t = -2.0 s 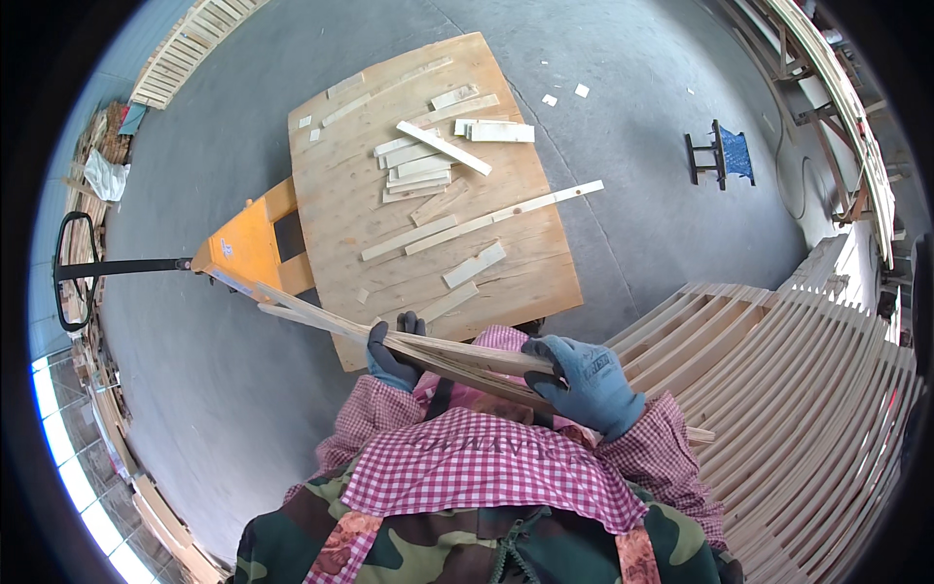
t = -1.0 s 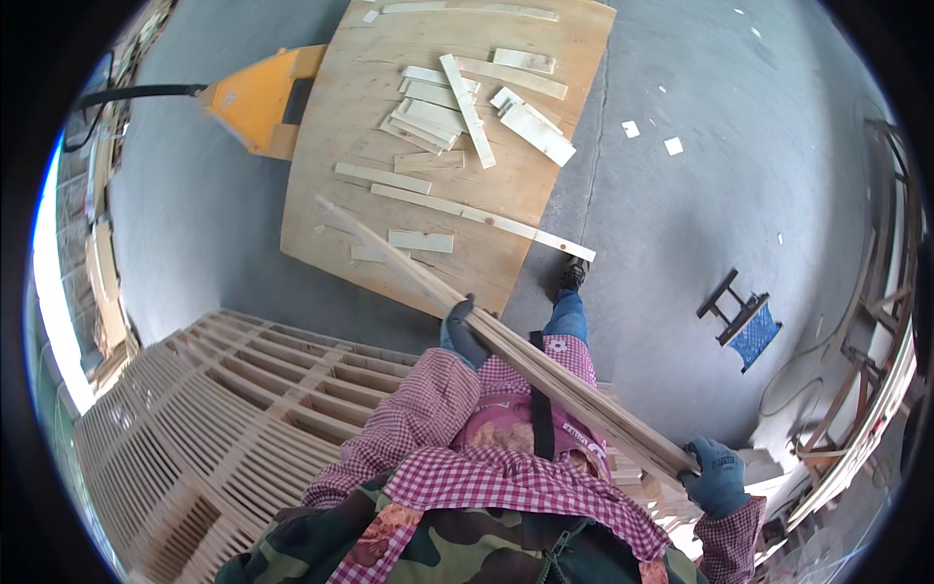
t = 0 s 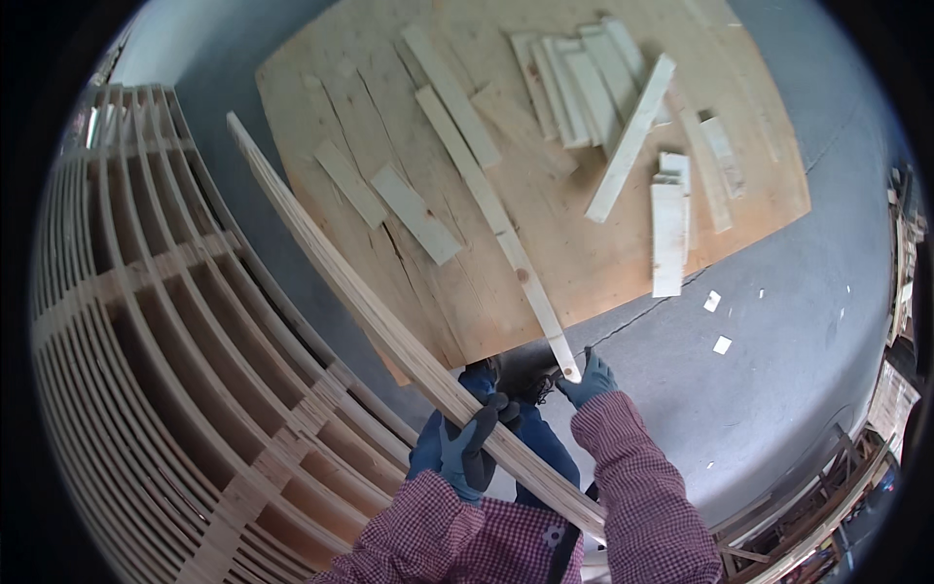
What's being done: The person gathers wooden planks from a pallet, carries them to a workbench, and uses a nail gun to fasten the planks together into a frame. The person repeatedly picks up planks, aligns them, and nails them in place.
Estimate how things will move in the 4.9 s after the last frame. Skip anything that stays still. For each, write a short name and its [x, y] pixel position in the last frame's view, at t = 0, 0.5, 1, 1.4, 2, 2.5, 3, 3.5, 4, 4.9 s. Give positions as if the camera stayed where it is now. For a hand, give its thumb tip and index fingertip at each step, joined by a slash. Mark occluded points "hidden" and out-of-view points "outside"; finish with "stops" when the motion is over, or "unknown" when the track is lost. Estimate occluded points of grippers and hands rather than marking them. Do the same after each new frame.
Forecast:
bundle of long wooden planks: [401, 350] [414, 313] [388, 301] [409, 322] [475, 298] [771, 387] [772, 305] [712, 251] [678, 249] [676, 230]
long knotted wooden plank: [504, 234] [501, 185] [480, 81] [487, 176] [450, 372] [718, 423] [754, 308] [716, 268] [677, 274] [677, 248]
medium pale wooden plank: [452, 95] [451, 97] [450, 99] [454, 224] hidden hidden hidden hidden hidden hidden
bunch of shorter wooden planks: [703, 161] [703, 161] [703, 161] [703, 161] [703, 161] [703, 161] [703, 161] [690, 135] [748, 85] [737, 66]
left hand: [490, 409]/[481, 399] [485, 353]/[476, 347] [480, 339]/[465, 332] [480, 357]/[466, 352] [453, 400]/[544, 362] [726, 436]/[776, 371] [802, 328]/[774, 312] [768, 264]/[735, 259] [721, 246]/[689, 241] [721, 226]/[684, 228]
right hand: [560, 386]/[592, 352] [548, 319]/[562, 296] [490, 159]/[525, 135] [525, 303]/[521, 303] [619, 569]/[651, 509] [768, 531]/[794, 473] [849, 363]/[829, 338] [697, 217]/[711, 179] [747, 158]/[760, 130] [740, 106]/[753, 87]

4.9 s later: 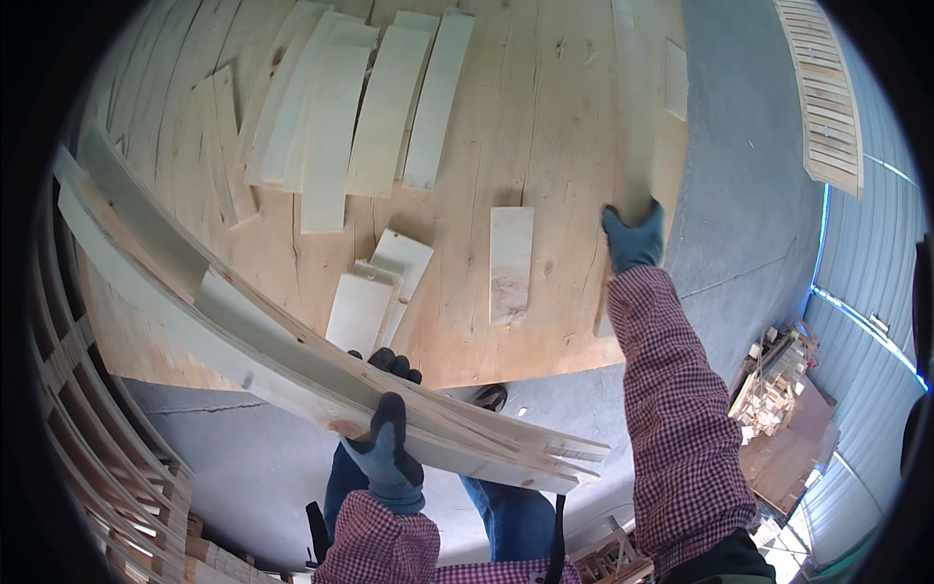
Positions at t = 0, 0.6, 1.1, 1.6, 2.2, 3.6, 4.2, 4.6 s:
bundle of long wooden planks: [321, 365] [314, 363] [250, 503] outside [375, 543] [517, 564] outside outside
long knotted wooden plank: [299, 397] [340, 414] outside outside hidden hidden hidden hidden
bunch of shorter wooden planks: [635, 161] [629, 281] [719, 469] outside outside outside outside outside
left hand: [393, 392]/[353, 358] [430, 426]/[393, 390] outside/[330, 582] outside outside outside outside outside
right hand: [601, 210]/[643, 198] [614, 343]/[615, 314] [692, 522]/[665, 499] outside outside outside outside outside

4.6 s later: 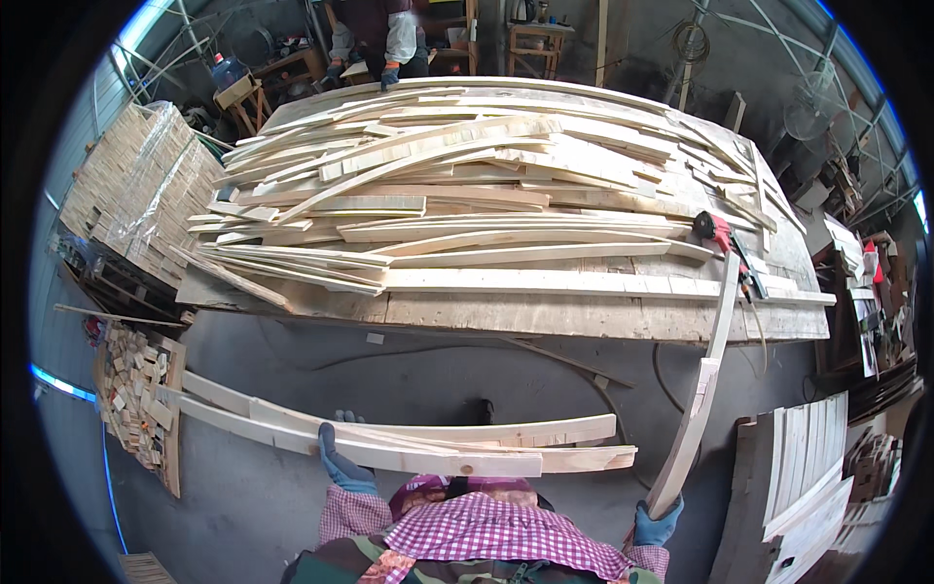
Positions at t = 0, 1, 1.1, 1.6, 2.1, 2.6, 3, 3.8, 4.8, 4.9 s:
bundle of long wooden planks: [394, 442] [446, 237] [446, 245] [446, 240] [439, 211] [439, 211] [439, 211] [439, 211] hidden hidden
bunch of shorter wooden planks: [698, 401] [575, 117] [550, 124] [528, 155] [526, 147] [526, 147] [526, 147] hidden hidden hidden
stack of thin wooden slats: [299, 263] [299, 263] [299, 263] [299, 263] [299, 263] [299, 263] [299, 263] [299, 263] [265, 267] [264, 270]
left hand: [324, 422]/[335, 415] [472, 173]/[468, 192] [470, 177]/[468, 200] [472, 182]/[465, 207] [450, 190]/[453, 200] [418, 372]/[412, 368] [301, 450]/[300, 445] [217, 444]/[220, 439] [235, 314]/[239, 305] [239, 312]/[243, 305]
right hand: [641, 504]/[678, 489] [663, 169]/[660, 144] [632, 158]/[623, 135] [597, 177]/[587, 148] [650, 243]/[655, 222] [511, 287]/[503, 270] [389, 347]/[380, 328] [286, 318]/[288, 294] [305, 282]/[318, 257] [307, 280]/[318, 264]

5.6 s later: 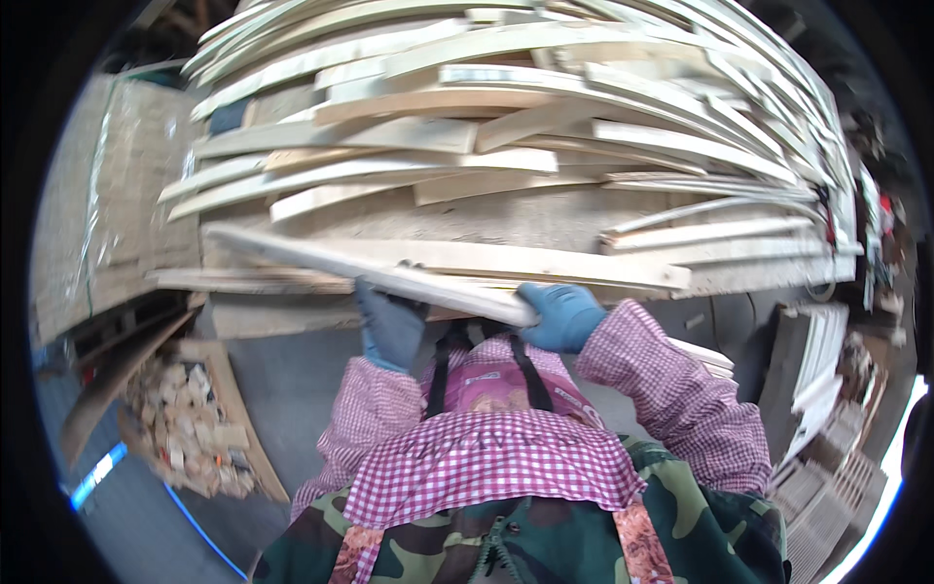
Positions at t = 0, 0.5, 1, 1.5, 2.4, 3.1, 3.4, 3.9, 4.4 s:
stack of thin wooden slats: [445, 292] [589, 331] [751, 355] [800, 307] [853, 291] [827, 287] [817, 292] [811, 284] [845, 280]
left hand: [362, 279]/[393, 267] [548, 231]/[541, 237] [770, 290]/[760, 297] [795, 239]/[792, 244] [821, 241]/[821, 251] [797, 258]/[797, 263] [790, 273]/[789, 280] [835, 305]/[838, 280] [839, 310]/[828, 293]
right hand: [526, 332]/[525, 298] [612, 424]/[634, 372] [703, 475]/[711, 468] [774, 418]/[788, 413] [873, 312]/[867, 295] [840, 299]/[848, 281] [831, 296]/[834, 286] [836, 298]/[837, 287] [847, 277]/[848, 275]

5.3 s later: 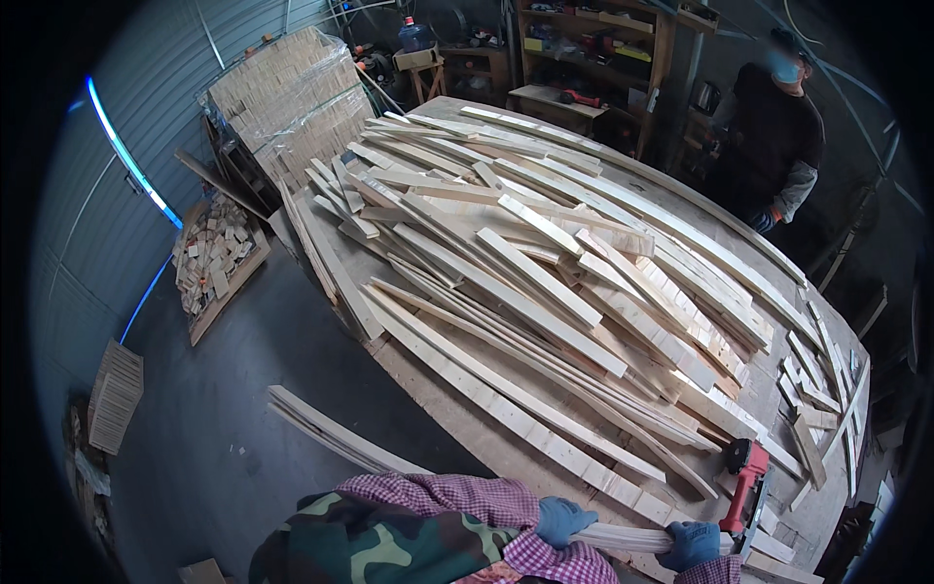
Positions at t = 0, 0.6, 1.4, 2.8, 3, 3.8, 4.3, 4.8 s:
stack of thin wooden slats: [467, 493] [533, 509] [516, 464] [500, 478] [516, 486] [525, 501] [540, 505] [537, 499]
left hand: [564, 544]/[588, 523] [572, 523]/[593, 508] [572, 514]/[600, 505] [585, 534]/[606, 520] [608, 536]/[628, 522] [618, 544]/[635, 519] [616, 541]/[641, 523] [606, 526]/[630, 522]
right hand: [658, 554]/[670, 537] [675, 564]/[689, 540] [644, 578]/[662, 567] [635, 578]/[658, 561] [658, 569]/[681, 554] [679, 572]/[701, 564] [692, 562]/[680, 569] [695, 559]/[683, 566]

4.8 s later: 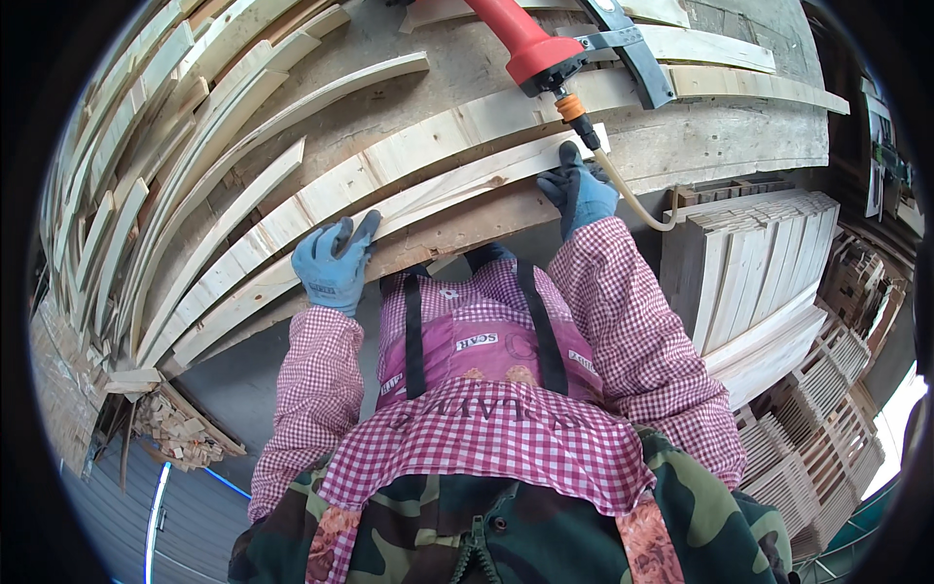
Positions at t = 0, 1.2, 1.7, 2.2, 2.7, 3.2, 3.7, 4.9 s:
stack of thin wooden slats: [387, 216] [389, 207] [371, 206] [370, 217] [374, 186] stops
left hand: [363, 247]/[369, 219] [407, 204]/[345, 156] [430, 179]/[377, 134] [441, 175]/[387, 129] [321, 299]/[283, 279] [250, 356]/[234, 345] [250, 361]/[239, 352] [224, 418]/[222, 413]
right hand: [568, 142]/[565, 161] [561, 131]/[567, 151] [540, 132]/[528, 168] [536, 137]/[532, 161] [564, 131]/[551, 154] [385, 89]/[365, 51] [388, 78]/[379, 35] [170, 364]/[155, 344]

